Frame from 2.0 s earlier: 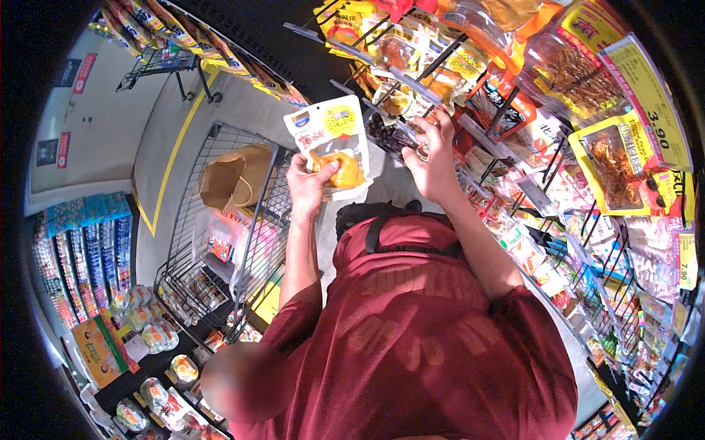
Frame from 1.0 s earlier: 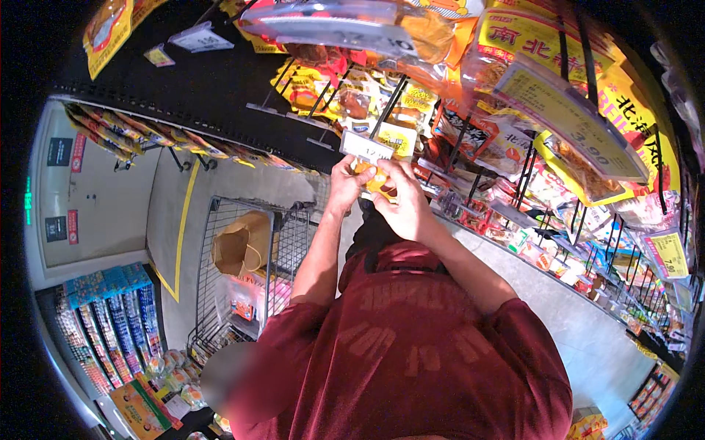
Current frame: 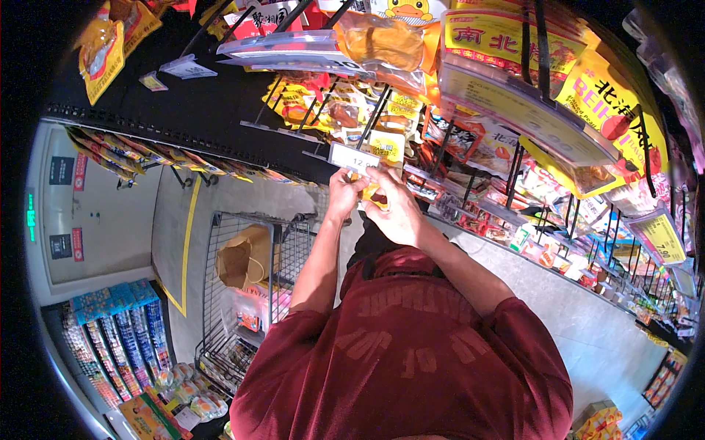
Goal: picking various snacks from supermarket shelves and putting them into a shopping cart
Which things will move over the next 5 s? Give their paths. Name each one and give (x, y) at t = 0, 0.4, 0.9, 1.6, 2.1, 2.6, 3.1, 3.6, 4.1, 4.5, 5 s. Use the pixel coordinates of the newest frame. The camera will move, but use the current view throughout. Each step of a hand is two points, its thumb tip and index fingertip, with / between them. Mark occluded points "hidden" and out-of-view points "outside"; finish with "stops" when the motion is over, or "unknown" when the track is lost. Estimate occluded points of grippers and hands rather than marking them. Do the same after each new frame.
white and yellow chicken snack pack: (379, 161) (384, 139) (387, 120) (387, 129) (387, 129) (387, 129) (387, 129) hidden hidden hidden hidden
wire shopping cart: (253, 286) (253, 286) (253, 286) (253, 286) (249, 302) (254, 317) (262, 330) (291, 344) (328, 353) (352, 364) (353, 363)
left hand: (367, 180)/(367, 170) (377, 159)/(369, 146) (383, 140)/(373, 137) (326, 229)/(315, 223) (278, 320)/(267, 324) (269, 311)/(272, 315) (278, 314)/(278, 319) (320, 328)/(318, 334) (365, 346)/(361, 351) (392, 353)/(386, 357) (403, 351)/(397, 354)
right hand: (367, 203)/(370, 171) (365, 205)/(368, 171) (371, 203)/(372, 171) (381, 226)/(380, 202) (370, 257)/(364, 238) (372, 300)/(368, 284) (396, 350)/(394, 336) (397, 359)/(393, 343) (428, 348)/(423, 331) (443, 351)/(433, 337) (446, 355)/(437, 341)

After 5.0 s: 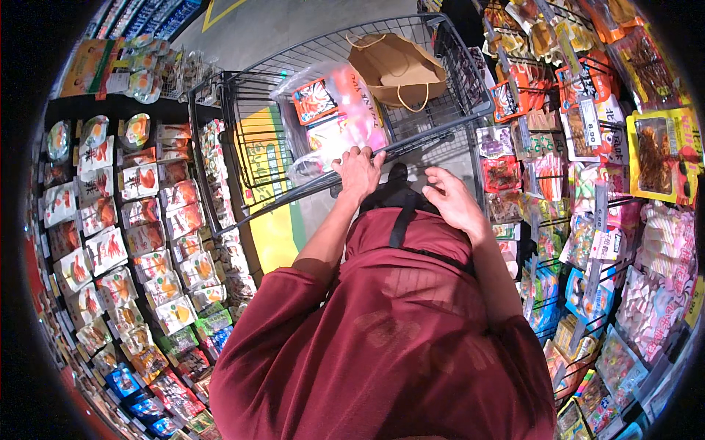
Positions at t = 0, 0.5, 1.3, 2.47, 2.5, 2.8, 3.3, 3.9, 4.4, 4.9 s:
wire shopping cart: (336, 112) (332, 105) (341, 94) stops
orange fish snack pouch: (315, 100) (315, 100) (321, 94) (325, 93) (324, 95) (319, 93) (279, 106) (278, 89) (304, 54) (259, 38)
left hand: (381, 155)/(369, 156) (381, 149)/(373, 148) (324, 109)/(315, 96) (316, 105)/(310, 89) (314, 105)/(310, 93) (315, 107)/(310, 98) (265, 114)/(264, 109) (269, 105)/(269, 102) (279, 71)/(291, 63) (253, 56)/(260, 41)
right hand: (426, 188)/(428, 170) (413, 173)/(417, 159) (412, 167)/(421, 154) (417, 149)/(428, 138) (416, 148)/(426, 137) (408, 148)/(417, 137) (408, 151)/(414, 139) (413, 143)/(420, 131) (411, 139)/(420, 128) (419, 135)/(428, 122)

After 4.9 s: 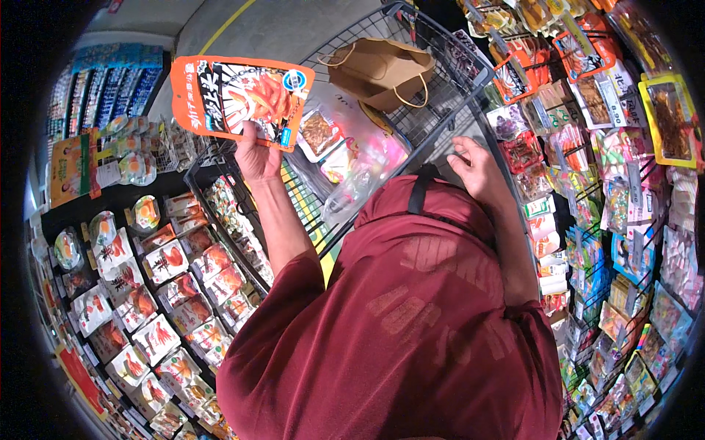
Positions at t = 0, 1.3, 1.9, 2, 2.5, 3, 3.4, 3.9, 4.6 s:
orange fish snack pouch: (242, 101) (489, 69) (528, 68) (528, 67) (540, 59) (547, 58) (543, 57) (553, 55) (571, 47)
left hand: (244, 123)/(243, 103) (482, 73)/(481, 69) (520, 71)/(521, 64) (521, 73)/(524, 65) (532, 63)/(532, 54) (539, 62)/(540, 55) (534, 61)/(538, 57) (550, 51)/(547, 51) (566, 48)/(548, 34)
right hand: (451, 158)/(455, 139) (515, 127)/(524, 115) (549, 79)/(566, 61) (550, 74)/(566, 57) (550, 65)/(566, 49) stops

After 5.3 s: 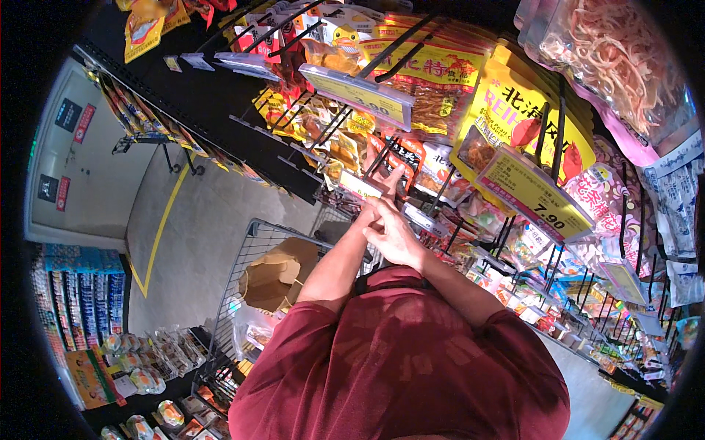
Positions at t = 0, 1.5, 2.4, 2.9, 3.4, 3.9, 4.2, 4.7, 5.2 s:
white snack pouch with red crab: (261, 339) (261, 339) (272, 323) (267, 331) (260, 376) (185, 372) (220, 318) (307, 293) (346, 276)
left hand: (392, 170)/(380, 167) (279, 305)/(280, 302) (275, 338)/(265, 343) (267, 344)/(267, 345) (252, 400)/(245, 396) (208, 402)/(202, 388) (223, 356)/(220, 335) (272, 307)/(288, 293) (313, 291)/(321, 280)
right hand: (369, 229)/(369, 199) (330, 300)/(328, 282) (346, 338)/(346, 325) (333, 340)/(334, 328) (316, 342)/(315, 330) (307, 344)/(306, 333) (322, 336)/(324, 324) (361, 324)/(369, 312) (376, 309)/(382, 298)

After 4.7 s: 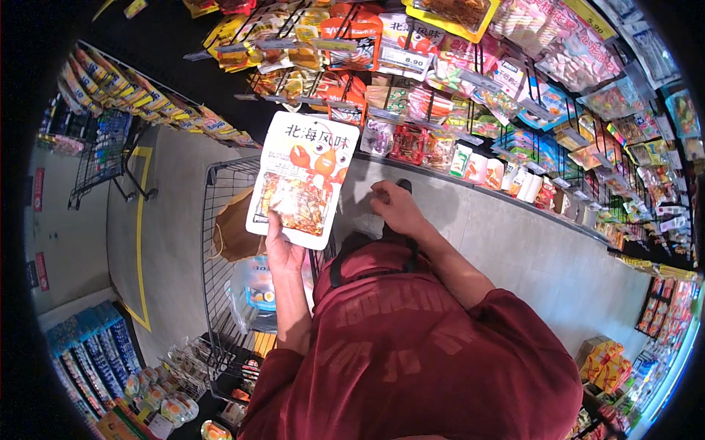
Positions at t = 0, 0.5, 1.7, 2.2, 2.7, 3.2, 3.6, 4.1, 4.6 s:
white snack pouch with red crab: (303, 179) (343, 149) (385, 100) (401, 91) (402, 86) (403, 75) (404, 62) stops
left hand: (269, 212)/(281, 196) (309, 182)/(313, 174) (358, 141)/(362, 134) (366, 130)/(374, 124) (369, 126)/(380, 121) (373, 107)/(389, 104) (384, 97)/(387, 93) (380, 86)/(386, 85) (372, 100)/(378, 100)
right hand: (372, 201)/(376, 188) (383, 178)/(384, 168) (416, 94)/(417, 75) (416, 98)/(414, 79) (417, 97)/(414, 78) (417, 102)/(414, 82) (419, 104)/(415, 82) (416, 104)/(411, 82) (416, 106)/(414, 88)

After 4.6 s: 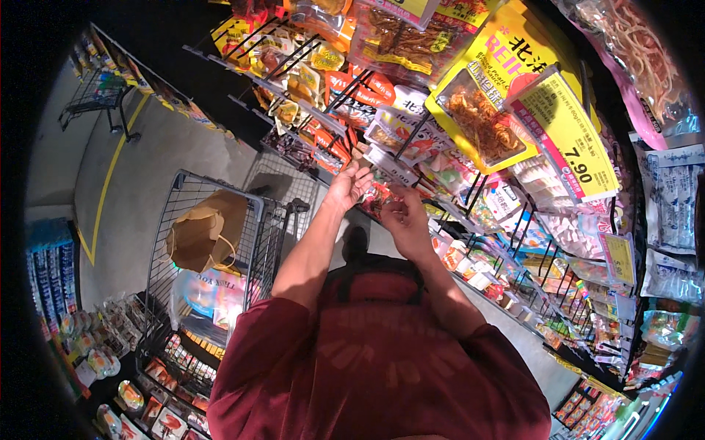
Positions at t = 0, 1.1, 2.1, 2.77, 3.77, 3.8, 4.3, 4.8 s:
pink marshmallow bag: (228, 302) (228, 302) (243, 297) (237, 297) (201, 319) (199, 323) (150, 336) (160, 276)
left hand: (354, 164)/(361, 165) (212, 299)/(211, 296) (239, 314)/(219, 305) (236, 316)/(218, 306) (199, 338)/(186, 327) (195, 341)/(182, 331) (160, 364)/(151, 356) (201, 315)/(188, 286)
right hand: (384, 213)/(392, 190) (293, 256)/(298, 254) (284, 295)/(288, 292) (272, 305)/(280, 300) (272, 294)/(278, 290) (272, 293)/(278, 288) (258, 292)/(266, 289) (293, 283)/(301, 280)

